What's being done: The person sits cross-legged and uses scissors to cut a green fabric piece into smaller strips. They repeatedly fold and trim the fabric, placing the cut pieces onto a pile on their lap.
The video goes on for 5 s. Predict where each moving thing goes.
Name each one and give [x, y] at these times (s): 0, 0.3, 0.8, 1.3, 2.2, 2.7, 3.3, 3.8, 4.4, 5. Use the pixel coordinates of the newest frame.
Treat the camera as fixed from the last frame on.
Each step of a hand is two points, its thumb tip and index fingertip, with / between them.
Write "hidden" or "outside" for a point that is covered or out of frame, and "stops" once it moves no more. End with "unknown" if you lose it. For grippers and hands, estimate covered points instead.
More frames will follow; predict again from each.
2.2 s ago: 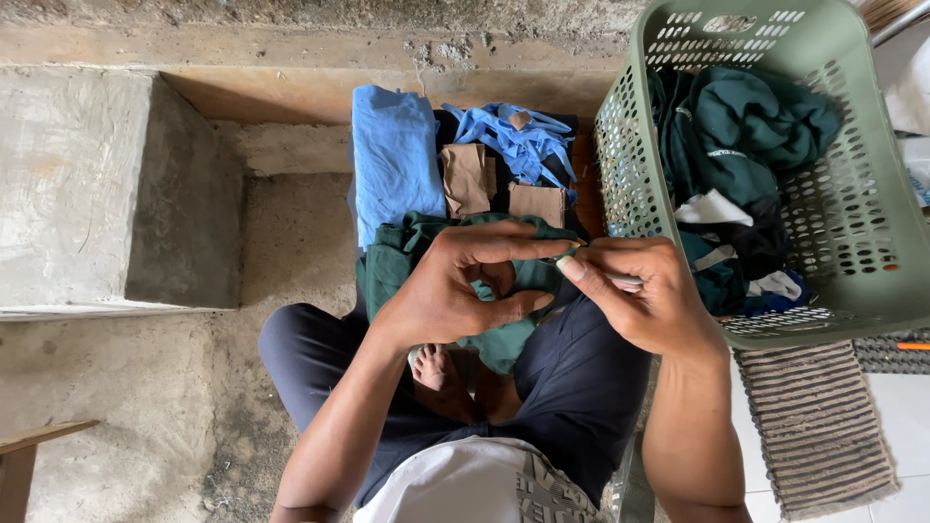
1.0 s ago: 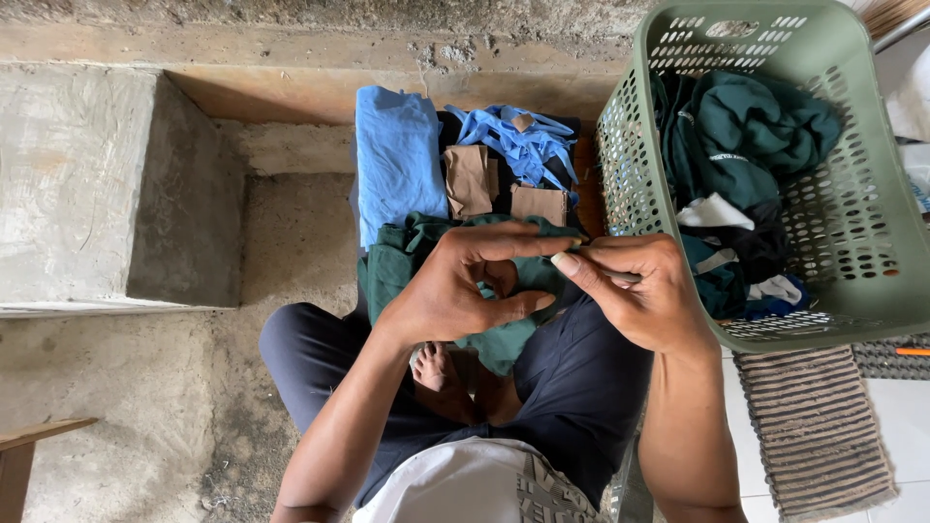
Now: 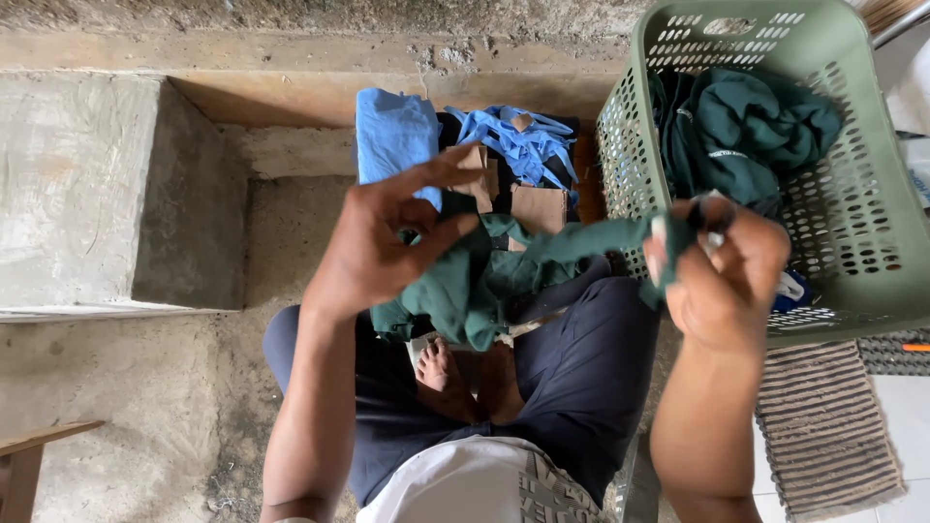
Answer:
metal thread snips: [708, 225] [599, 339] [568, 289] [593, 252] [539, 252] [672, 178] [734, 87] [750, 96] [758, 248] [561, 166]
large green fabric piece: [458, 283] hidden [494, 247] [508, 257] [552, 218] [537, 216] hidden [596, 110] [554, 270] [489, 218]
narrow green fabric strip: [618, 237] [553, 345] hidden hidden hidden hidden hidden hidden hidden hidden
left hand: [472, 223]/[476, 155] [458, 154]/[464, 99] [508, 163]/[562, 117] [487, 120]/[509, 84] [530, 200]/[559, 149] [446, 167]/[454, 143] [430, 70]/[427, 79] [422, 72]/[420, 115] [438, 246]/[426, 264] [446, 168]/[440, 163]
right hand: [662, 239]/[666, 248] [569, 359]/[563, 353] [529, 297]/[539, 278] [553, 268]/[558, 257] [477, 256]/[540, 211] [637, 156]/[642, 151] [690, 61]/[701, 113] [711, 69]/[746, 138] [697, 249]/[701, 250] [542, 160]/[555, 186]

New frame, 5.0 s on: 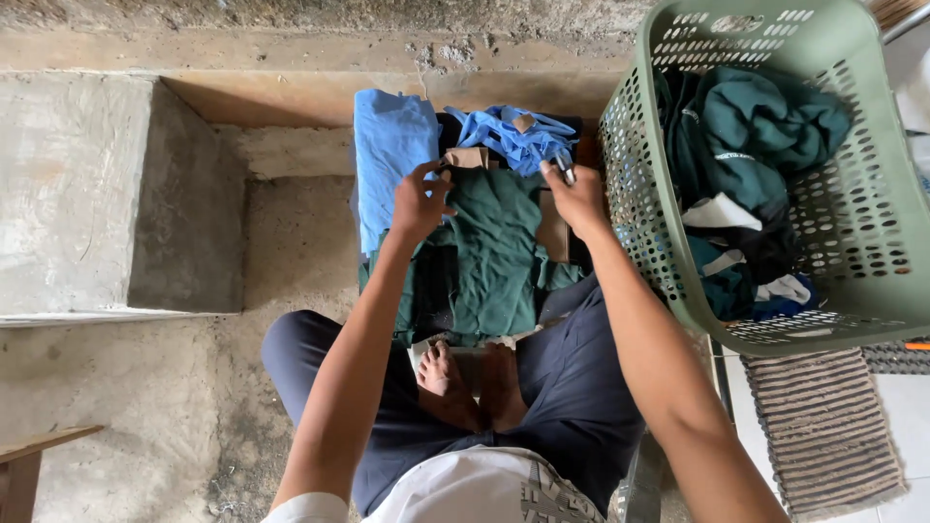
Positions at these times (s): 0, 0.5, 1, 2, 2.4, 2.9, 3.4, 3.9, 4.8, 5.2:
metal thread snips: [564, 170] [526, 250] [529, 248] [545, 246] [556, 290] [541, 328] [570, 328] [595, 313] [541, 216] [539, 231]
large green fabric piece: [491, 232] [515, 232] stops
small green fabric piece: hidden hidden hidden [575, 281] [531, 315] [512, 354] [549, 344] [556, 324] [510, 194] [496, 202]
left hand: [446, 173]/[439, 167] [454, 292]/[439, 293] [443, 288]/[440, 299] [473, 245]/[467, 265] [492, 280]/[489, 300] [492, 355]/[487, 359] [514, 360]/[496, 295] [508, 332]/[508, 323] [469, 215]/[458, 202] [433, 245]/[428, 224]
right hand: [544, 164]/[557, 190] [512, 256]/[524, 257] [510, 254]/[527, 254] [524, 261]/[525, 263] [525, 293]/[527, 301] [514, 326]/[528, 344] [537, 334]/[548, 350] [564, 320]/[565, 332] [524, 216]/[529, 231] [521, 235]/[531, 234]

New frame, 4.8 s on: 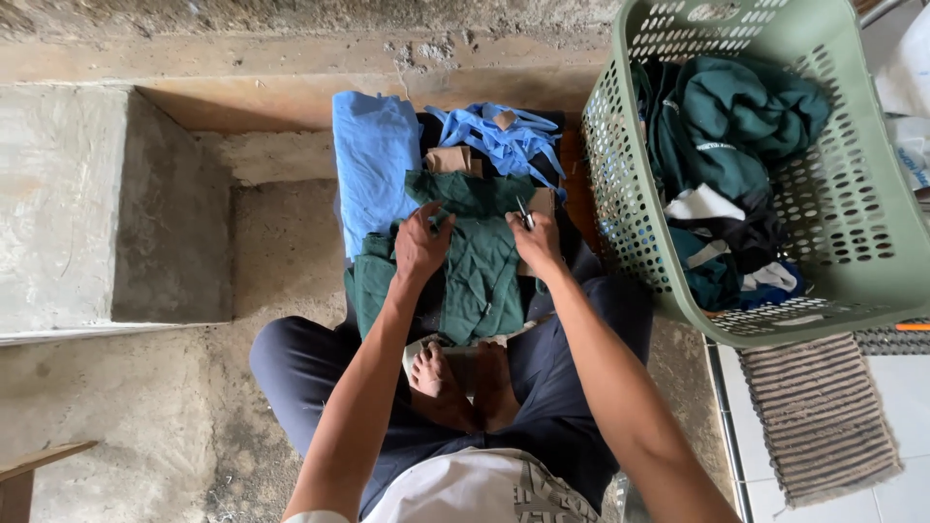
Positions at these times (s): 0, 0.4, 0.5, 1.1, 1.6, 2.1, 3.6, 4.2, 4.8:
metal thread snips: [525, 215] [523, 230] [521, 244] [522, 250] [522, 254] [483, 268] [560, 233] [620, 207] [629, 216]
triangular green fabric scrap: hidden hidden hidden [419, 229] [341, 225] [363, 283] [499, 234] [489, 221] [495, 233]
left hand: [451, 217]/[440, 205] [418, 249]/[411, 228] [418, 246]/[413, 238] [415, 214]/[409, 215] [321, 188]/[323, 200] [368, 201]/[370, 212] [491, 254]/[498, 257] [433, 201]/[452, 207] [424, 196]/[446, 205]
right hand: [508, 215]/[514, 230] [506, 235]/[516, 233] [500, 248]/[518, 240] [500, 248]/[508, 257] [501, 251]/[508, 262] [423, 278]/[442, 228] [504, 227]/[521, 239] [565, 225]/[573, 174] [538, 239]/[575, 169]

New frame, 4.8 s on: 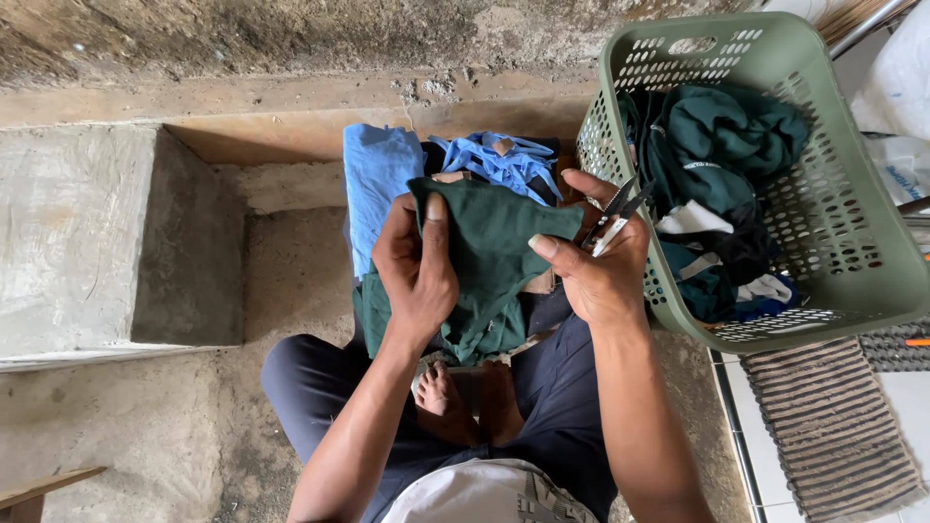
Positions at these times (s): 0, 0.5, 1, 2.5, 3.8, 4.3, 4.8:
metal thread snips: [613, 219] [639, 215] [603, 199] [541, 228] [558, 227] [534, 277] [577, 236]
triangular green fabric scrap: [494, 240] [503, 229] [478, 251] [487, 229] [487, 239] [475, 203] [503, 254]
left hand: [430, 204]/[449, 212] [447, 205]/[458, 244] [436, 193]/[448, 210] [492, 243]/[470, 242] [441, 220]/[449, 209] [462, 213]/[443, 174] [500, 267]/[465, 279]
right hand: [533, 242]/[564, 179] [565, 214]/[574, 199] [562, 190]/[565, 171] [507, 238]/[505, 208] [523, 227]/[526, 203] [488, 263]/[507, 247] [530, 244]/[537, 238]

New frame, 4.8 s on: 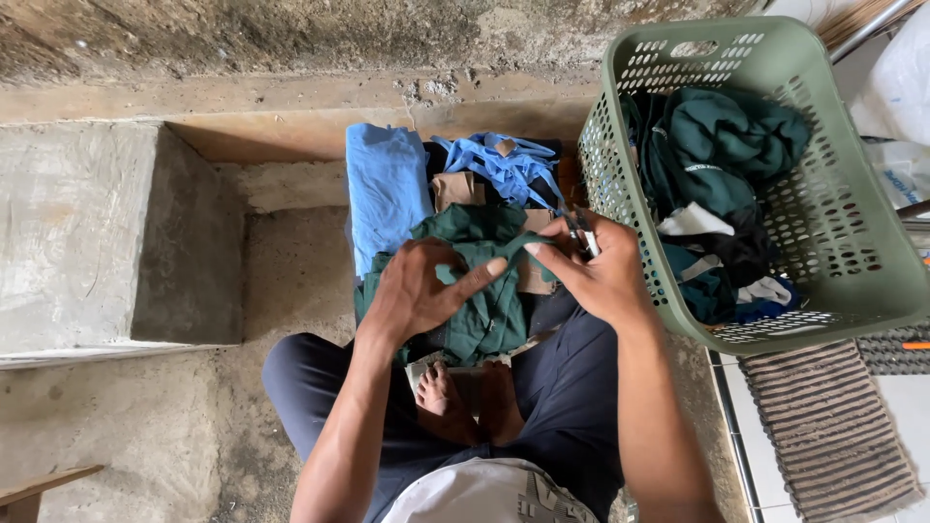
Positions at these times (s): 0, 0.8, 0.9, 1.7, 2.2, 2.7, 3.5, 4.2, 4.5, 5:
metal thread snips: [583, 237] [614, 229] [612, 221] [609, 224] [628, 217] [635, 168] [587, 227] [557, 265] [566, 246] [560, 262]
triangular green fabric scrap: [509, 254] [521, 263] [521, 266] [521, 285] [534, 291] [536, 276] [493, 289] [482, 263] [509, 285] [495, 284]
left hand: [506, 267]/[469, 279] [499, 272]/[502, 277] [511, 295]/[502, 292] [530, 278]/[526, 262] [551, 299]/[547, 282] [536, 327]/[499, 345] [503, 283]/[498, 300] [459, 218]/[455, 250] [443, 258]/[470, 275] [478, 283]/[478, 270]
right hand: [536, 244]/[542, 238] [560, 258]/[572, 254] [553, 245]/[559, 240] [551, 234]/[551, 224] [555, 229]/[561, 215] [568, 178]/[577, 172] [534, 241]/[540, 287] [520, 282]/[530, 287] [529, 241]/[535, 253] [533, 287]/[536, 283]

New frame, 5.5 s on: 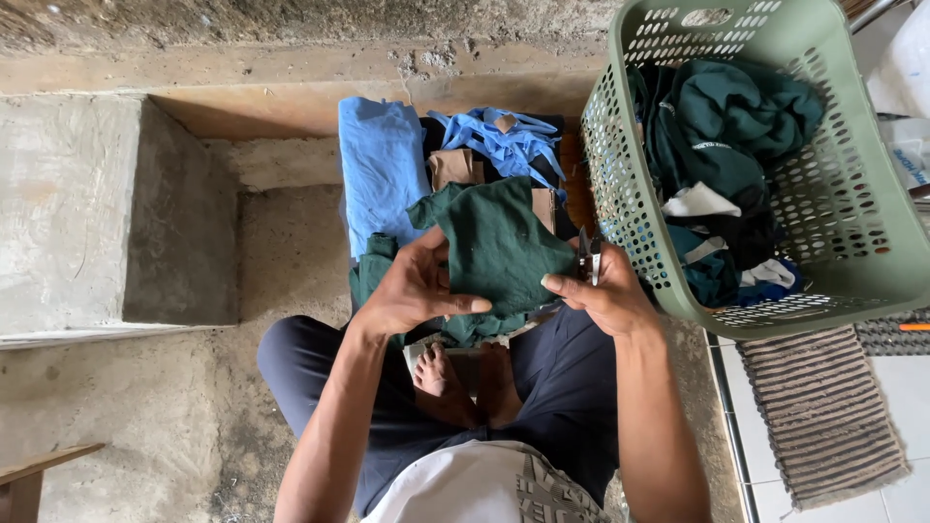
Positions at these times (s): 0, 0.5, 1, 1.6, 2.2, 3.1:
metal thread snips: [590, 259] [583, 279] [609, 246] [619, 177] [639, 166] [629, 55]
triangular green fabric scrap: [501, 247] [494, 251] [506, 262] [514, 185] [519, 202] [515, 90]
left hand: [480, 301]/[480, 225] [471, 310]/[452, 196] [464, 278]/[440, 192] [478, 208]/[476, 183] [475, 184]/[482, 186] [484, 66]/[491, 85]
right hand: [546, 285]/[555, 276] [535, 319]/[532, 279] [553, 271]/[557, 210] [553, 208]/[554, 155] [579, 167]/[577, 189] [582, 57]/[584, 96]

